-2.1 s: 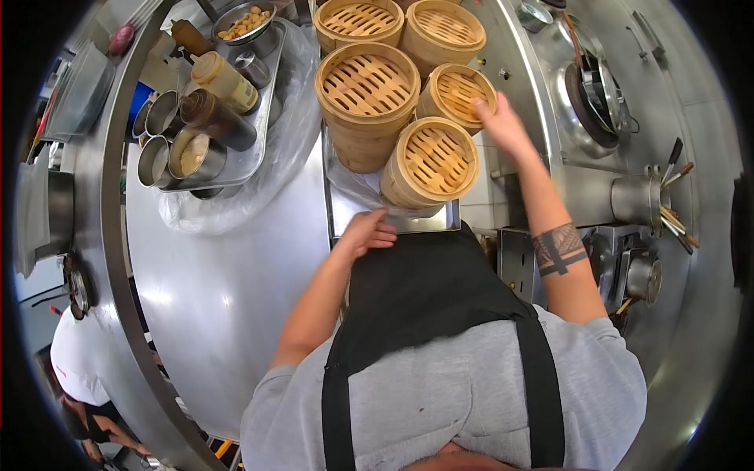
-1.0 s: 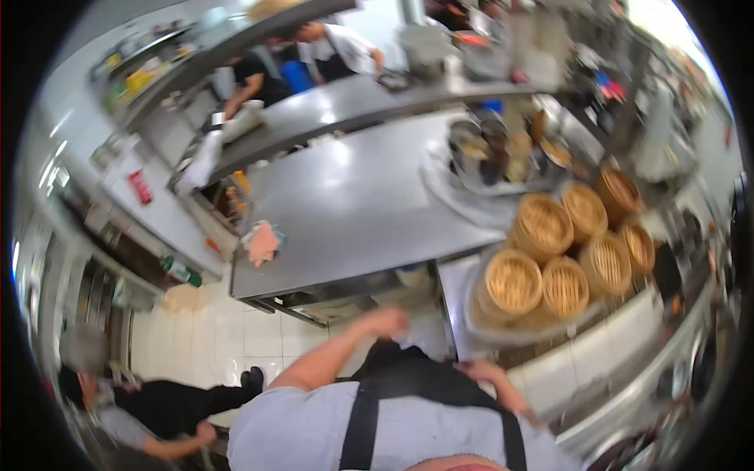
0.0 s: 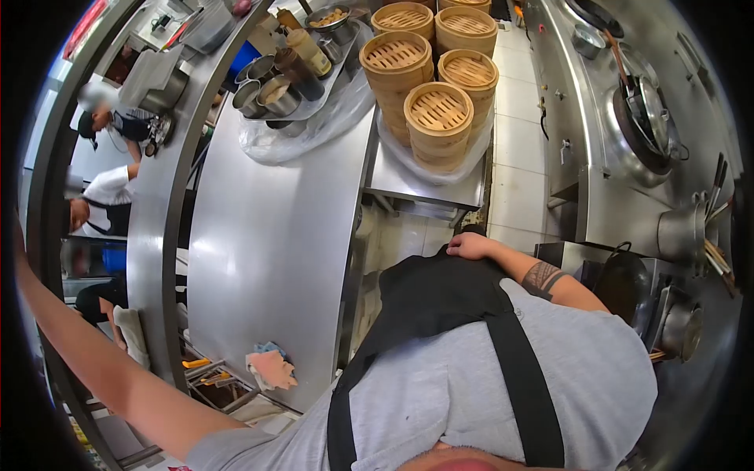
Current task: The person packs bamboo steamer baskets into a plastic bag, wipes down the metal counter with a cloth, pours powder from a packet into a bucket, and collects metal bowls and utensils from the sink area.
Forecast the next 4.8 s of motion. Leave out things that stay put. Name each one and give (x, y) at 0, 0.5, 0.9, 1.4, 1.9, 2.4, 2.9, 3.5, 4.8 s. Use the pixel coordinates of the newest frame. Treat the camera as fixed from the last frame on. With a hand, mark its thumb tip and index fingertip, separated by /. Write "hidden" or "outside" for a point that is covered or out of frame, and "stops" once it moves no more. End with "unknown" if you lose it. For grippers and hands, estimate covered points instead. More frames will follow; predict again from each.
small bamboo steamer basket: hidden (419, 79) (440, 95) (434, 93) stops
large clear plastic bag: (439, 173) (439, 173) (439, 173) (439, 173) (455, 176) (472, 131) (489, 153) (482, 133) (482, 121)
right hand: (446, 250)/(449, 248) (463, 216)/(464, 214) (499, 198)/(496, 199) (492, 164)/(492, 173) (486, 124)/(485, 126) (510, 70)/(509, 68) (519, 64)/(518, 57) (523, 120)/(513, 133) (491, 51)/(482, 53)

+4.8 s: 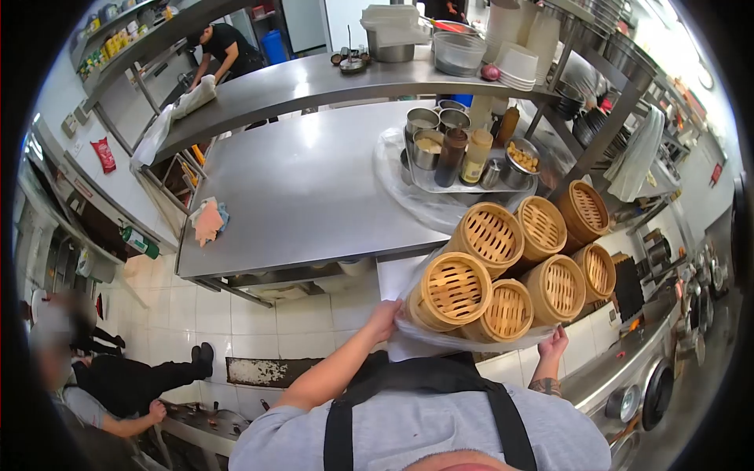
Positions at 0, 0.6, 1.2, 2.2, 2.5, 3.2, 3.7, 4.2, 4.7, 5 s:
large clear plastic bag: (477, 341) (500, 334) (510, 333) (476, 336) (470, 334) (480, 340) (504, 338) (479, 337) (473, 341) (479, 347)
left hand: (401, 296)/(403, 301) (399, 294)/(399, 293) (408, 302)/(408, 309) (403, 281)/(404, 289) (406, 267)/(407, 270) (394, 276)/(397, 276) (395, 262)/(397, 263) (376, 254)/(373, 255) (414, 286)/(411, 277) (429, 333)/(422, 333)
right hand: (559, 323)/(554, 315) (571, 308)/(567, 295) (585, 291)/(580, 285) (589, 265)/(585, 259) (589, 259)/(584, 253) (584, 230)/(579, 225) (586, 218)/(580, 212) (585, 203)/(579, 199) (592, 223)/(586, 223) (601, 267)/(592, 258)

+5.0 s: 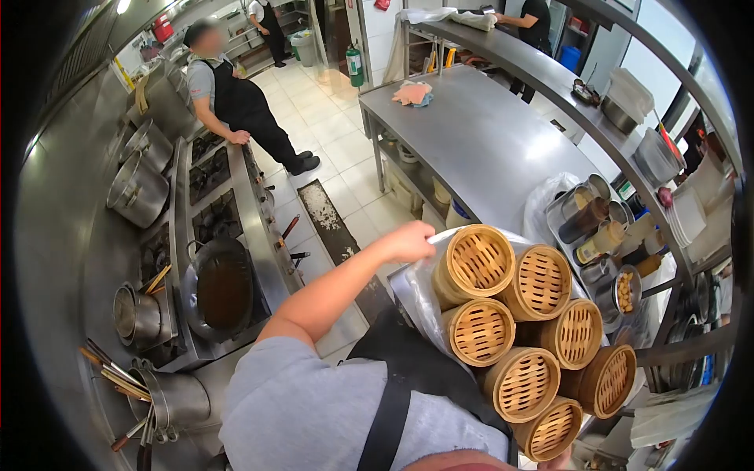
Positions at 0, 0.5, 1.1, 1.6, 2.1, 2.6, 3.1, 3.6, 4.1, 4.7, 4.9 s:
large clear plastic bag: (436, 326) (453, 332) (459, 316) (459, 322) (485, 316) (483, 308) (484, 322) (529, 330) (573, 344) (520, 337) (559, 346)
left hand: (431, 252)/(429, 248) (430, 219)/(423, 210) (455, 205)/(456, 189) (436, 197)/(446, 193) (474, 181)/(483, 170) (431, 176)/(441, 171) (430, 204)/(420, 197) (399, 127)/(402, 124) (397, 120)/(397, 113) (345, 104)/(347, 83) (429, 228)/(448, 182)
right hand: (559, 434)/(566, 420) (575, 447)/(580, 441) (609, 422)/(611, 423) (602, 410)/(601, 408) (628, 400)/(630, 393) (623, 408)/(625, 399) (595, 445)/(604, 439) (647, 423)/(659, 412) unknown

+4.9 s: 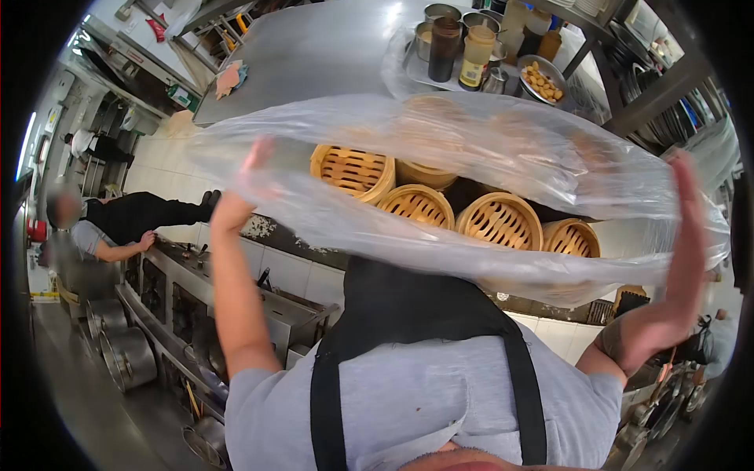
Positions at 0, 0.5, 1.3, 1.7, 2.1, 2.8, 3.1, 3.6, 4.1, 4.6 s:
large clear plastic bag: (459, 198) (443, 189) (407, 190) (418, 197) (397, 190) (376, 175) (364, 171) (461, 183) (488, 195) (470, 201)
left hand: (275, 186)/(262, 134) (244, 139)/(247, 126) (223, 144)/(228, 134) (277, 182)/(277, 161) (256, 153)/(264, 127) (247, 168)/(261, 145) (330, 158)/(338, 96) (370, 157)/(371, 133) (389, 177)/(410, 142) (402, 188)/(429, 173)
right hand: (693, 245)/(688, 161) (556, 200)/(555, 183) (572, 220)/(565, 167) (507, 208)/(492, 180) (593, 122)/(587, 101) (383, 169)/(350, 117) (334, 131)/(323, 115) (416, 183)/(415, 155) (381, 156)/(374, 144) (425, 215)/(432, 179)

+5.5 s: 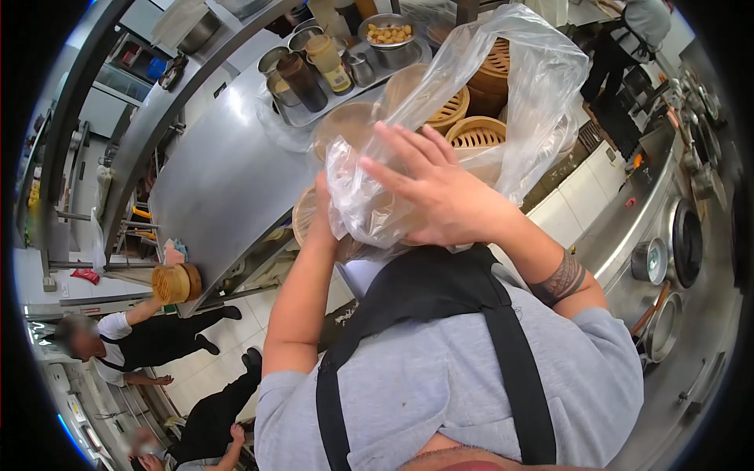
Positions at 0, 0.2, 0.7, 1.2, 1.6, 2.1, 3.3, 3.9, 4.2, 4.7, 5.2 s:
large clear plastic bag: (454, 130) (446, 130) (396, 165) (411, 178) (401, 174) (423, 164) (484, 186) (460, 243) (464, 241) (407, 246) (407, 246)
left hand: (349, 158)/(360, 151) (353, 161)/(363, 154) (366, 187)/(355, 160) (255, 269)/(250, 250) (318, 236)/(303, 201) (292, 236)/(278, 228) (326, 199)/(326, 191) (333, 265)/(329, 257) (306, 256)/(309, 247) (323, 285)/(327, 286) (315, 307)/(319, 310)
right hand: (417, 218)/(362, 169) (432, 182)/(381, 134) (392, 170)/(360, 160) (471, 279)/(445, 252) (402, 304)/(409, 272) (447, 265)/(445, 244) (545, 69)/(541, 68) (553, 143)/(549, 121) (561, 101)/(552, 96) (512, 85)/(522, 83) (522, 76)/(529, 77)

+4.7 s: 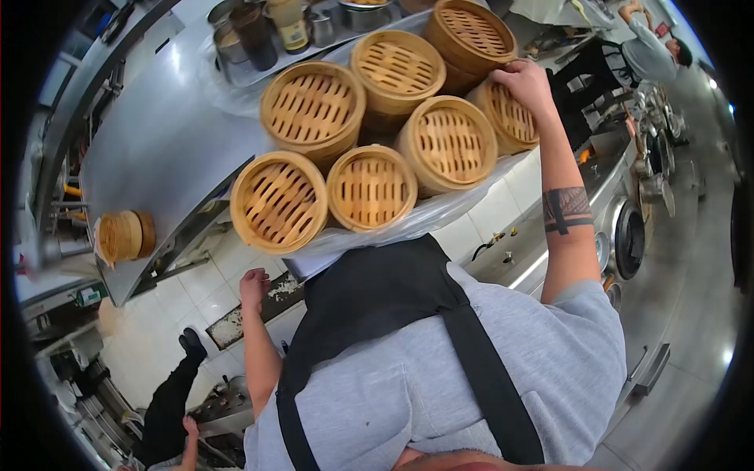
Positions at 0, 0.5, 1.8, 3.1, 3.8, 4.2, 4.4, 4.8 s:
pair of stacked light bamboo steamers: (118, 235) (118, 235) (83, 228) (399, 174) (382, 168) (257, 190) (238, 223) (240, 279)
stack of small bamboo steamers: (371, 188) (371, 188) (371, 188) hidden (390, 228) (368, 180) (363, 173) (370, 176)
left hand: (260, 265)/(263, 265) (251, 288)/(255, 291) (82, 249)/(86, 235) (370, 140)/(349, 147) (353, 134)/(338, 132) (210, 170)/(228, 158) (190, 209)/(206, 196) (194, 260)/(210, 247)
right hand: (495, 70)/(504, 70) (503, 62)/(508, 64) (476, 258)/(476, 257) (447, 292)/(444, 294) (406, 227)/(426, 201) (354, 194)/(361, 174) (343, 181)/(354, 158) (347, 187)/(353, 162)

